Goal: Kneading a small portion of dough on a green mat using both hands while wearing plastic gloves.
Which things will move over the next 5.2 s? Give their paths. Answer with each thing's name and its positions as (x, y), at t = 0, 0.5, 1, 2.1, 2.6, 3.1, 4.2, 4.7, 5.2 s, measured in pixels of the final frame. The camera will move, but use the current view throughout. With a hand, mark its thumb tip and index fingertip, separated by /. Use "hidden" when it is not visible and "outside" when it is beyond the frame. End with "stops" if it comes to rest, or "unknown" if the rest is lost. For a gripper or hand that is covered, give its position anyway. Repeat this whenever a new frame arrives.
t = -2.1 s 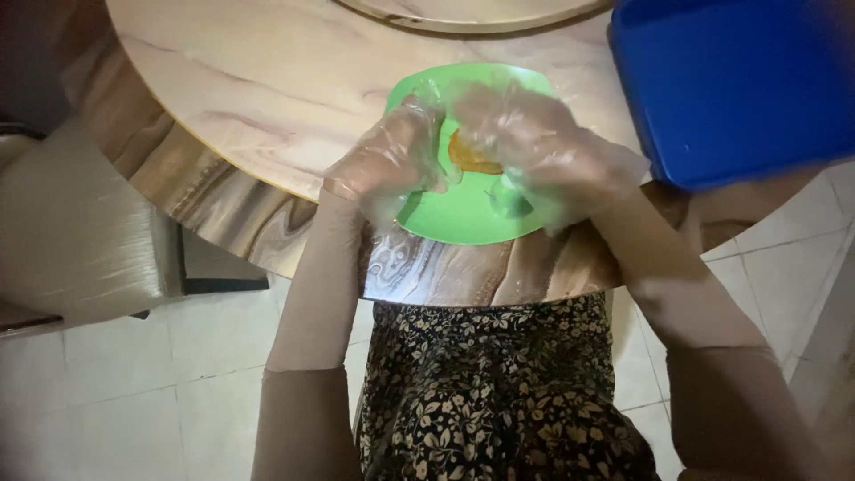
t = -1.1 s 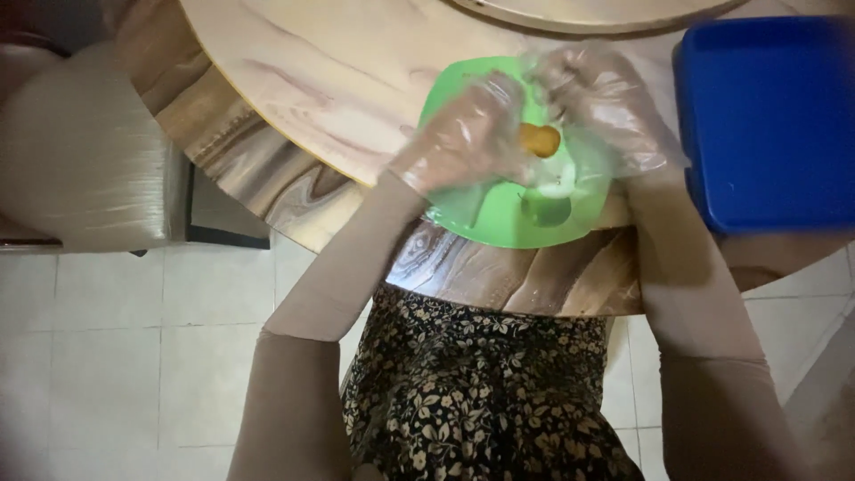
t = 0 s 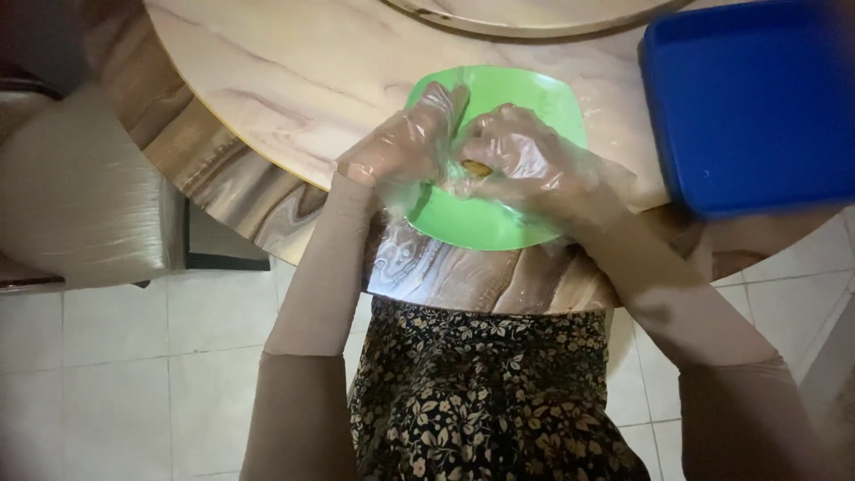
orange-brown dough lump: (478, 167) (505, 155) (493, 167) (478, 167) (498, 157) (498, 157) (498, 157) (489, 166) (480, 174)
left hand: (444, 162)/(456, 121) (442, 177)/(456, 126) (444, 174)/(457, 119) (449, 173)/(463, 114) (465, 191)/(468, 110) (557, 165)/(562, 129) (446, 78)/(484, 37) (424, 43)/(457, 4) (453, 113)/(424, 127)
right hand: (465, 195)/(472, 153) (484, 155)/(463, 159) (485, 184)/(472, 157) (466, 206)/(472, 125) (543, 151)/(540, 54) (597, 29)/outside (543, 97)/(519, 86) (450, 181)/(450, 153) (458, 190)/(453, 160)

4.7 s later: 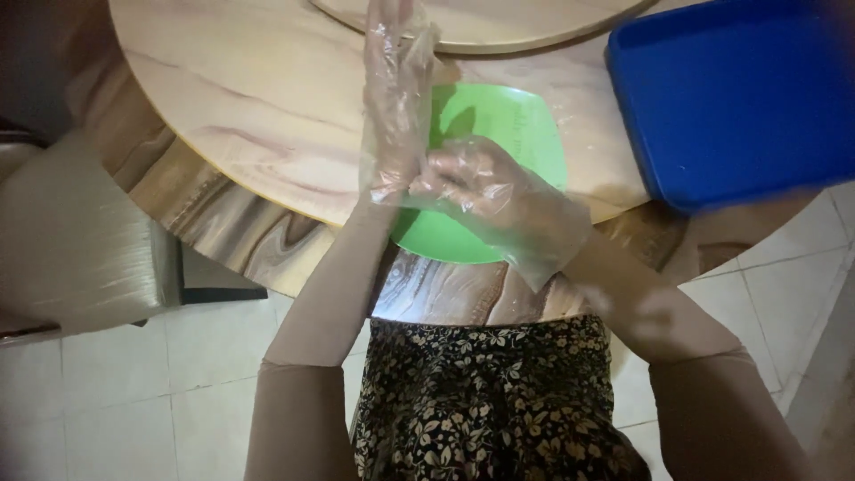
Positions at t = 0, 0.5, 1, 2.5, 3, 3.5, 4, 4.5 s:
left hand: (394, 62)/(420, 23) (430, 126)/(403, 142) (406, 137)/(413, 146) (412, 138)/(429, 148) (406, 143)/(420, 136) (405, 141)/(416, 141) (431, 183)/(434, 150) (430, 174)/(442, 151)
right hand: (429, 192)/(425, 166) (439, 201)/(432, 172) (484, 151)/(451, 143) (457, 191)/(464, 145) (488, 193)/(485, 141) (465, 200)/(451, 141) (554, 184)/(509, 145) (479, 146)/(484, 154)

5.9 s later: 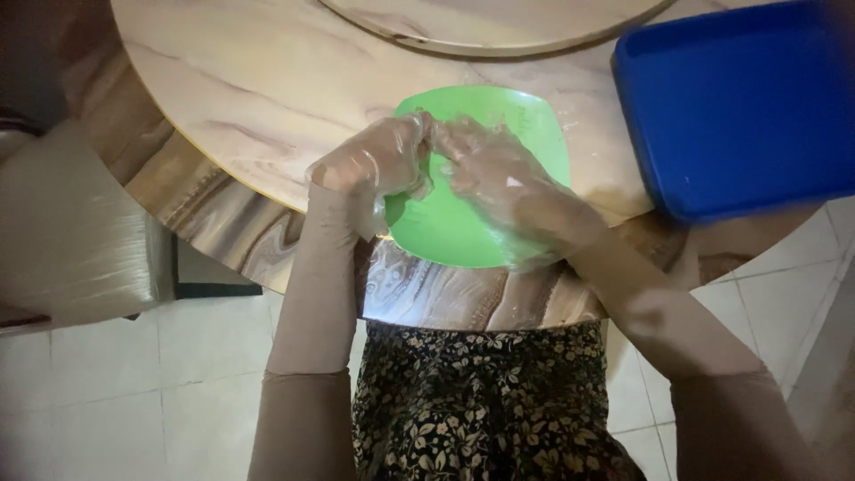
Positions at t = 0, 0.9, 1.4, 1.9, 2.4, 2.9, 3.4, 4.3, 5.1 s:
orange-brown dough lump: hidden (471, 179) (467, 180) (485, 175) (469, 172) (456, 174) (468, 173) (472, 168) (439, 184)
left hand: (420, 189)/(436, 158) (417, 184)/(431, 153) (404, 179)/(436, 154) (492, 218)/(463, 183) (457, 183)/(467, 163) (407, 178)/(453, 160) (434, 185)/(445, 152) (423, 187)/(447, 153) (436, 168)/(431, 155)
right hand: (457, 169)/(439, 125) (464, 210)/(457, 171) (490, 207)/(462, 127) (492, 187)/(483, 162) (498, 161)/(491, 149) (473, 200)/(455, 144) (466, 127)/(479, 113) (519, 121)/(510, 89) (472, 173)/(465, 181)

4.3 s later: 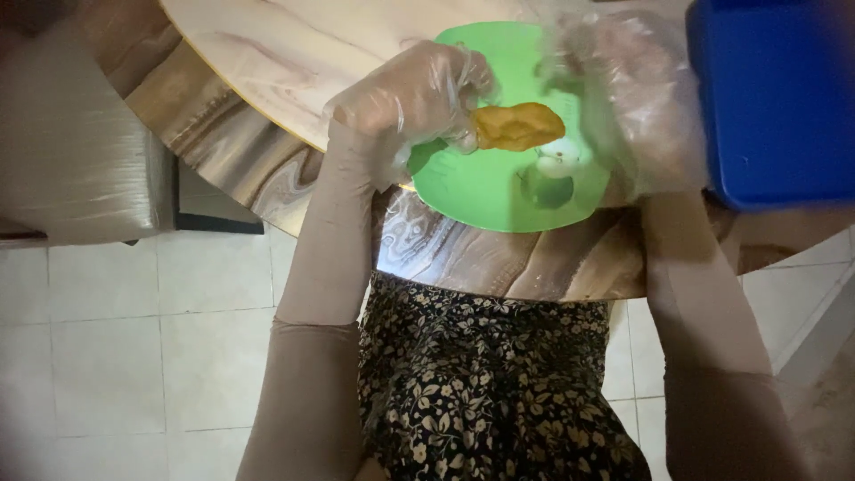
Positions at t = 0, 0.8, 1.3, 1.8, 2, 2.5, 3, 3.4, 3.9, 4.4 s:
orange-brown dough lump: (516, 127) (478, 141) (533, 129) (525, 127) (505, 135) (475, 135) (513, 125) (520, 113) (512, 111) (523, 105)
left hand: (459, 142)/(489, 107) (478, 122)/(474, 107) (520, 162)/(538, 122) (480, 114)/(493, 108) (470, 135)/(480, 124) (440, 113)/(465, 112) (509, 138)/(484, 118) (528, 120)/(496, 123) (461, 136)/(481, 122) (445, 130)/(432, 124)
right hand: (579, 77)/(575, 37) (515, 132)/(506, 141) (567, 92)/(558, 97) (566, 85)/(570, 93) (518, 121)/(526, 109) (533, 137)/(512, 120) (527, 144)/(525, 101) (522, 126)/(525, 91) (641, 153)/(586, 101) (549, 125)/(539, 59)

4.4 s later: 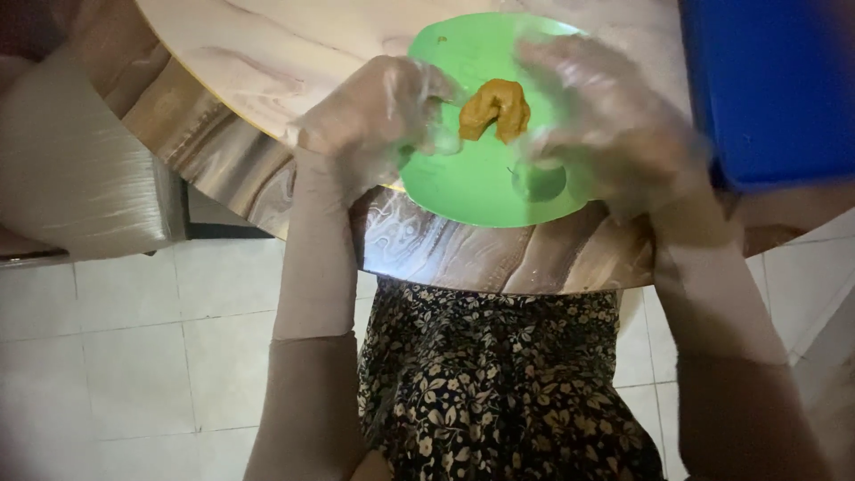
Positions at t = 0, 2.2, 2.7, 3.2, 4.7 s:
left hand: (426, 126)/(413, 121) (571, 112)/(562, 117) (598, 126)/(581, 140) (560, 84)/(562, 58) (446, 83)/(446, 99)
right hand: (534, 114)/(521, 48) outside outside outside (481, 136)/(478, 50)

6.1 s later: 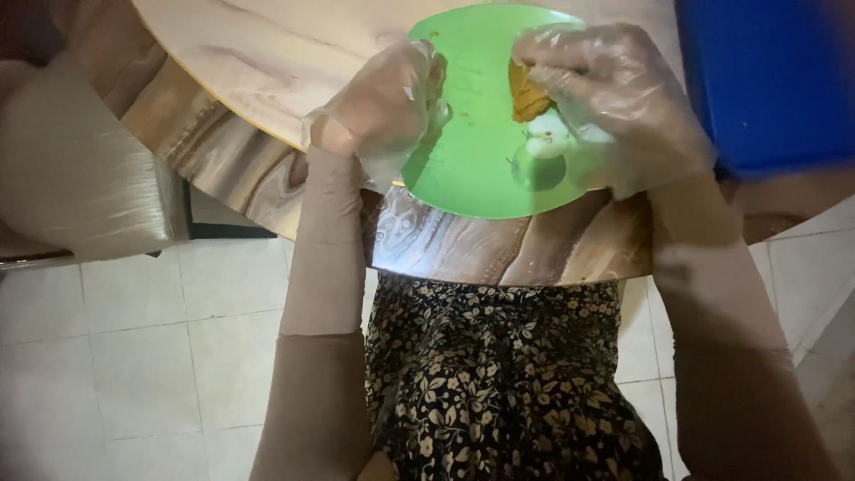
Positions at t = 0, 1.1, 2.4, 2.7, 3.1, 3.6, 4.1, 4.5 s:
orange-brown dough lump: (529, 92) (494, 82) (467, 97) (475, 98) (487, 99) (505, 100) (486, 85) (496, 95)
left hand: (436, 106)/(431, 94) (431, 98)/(437, 83) (424, 109)/(422, 107) (415, 100)/(413, 98) (427, 96)/(417, 95) (427, 113)/(420, 100) (436, 105)/(425, 98) (414, 98)/(425, 98)
right hand: (535, 75)/(519, 51) (480, 99)/(476, 56) (443, 102)/(437, 63) (475, 91)/(460, 76) (558, 85)/(502, 56) (507, 105)/(532, 3) (472, 86)/(484, 76) (523, 91)/(518, 31)

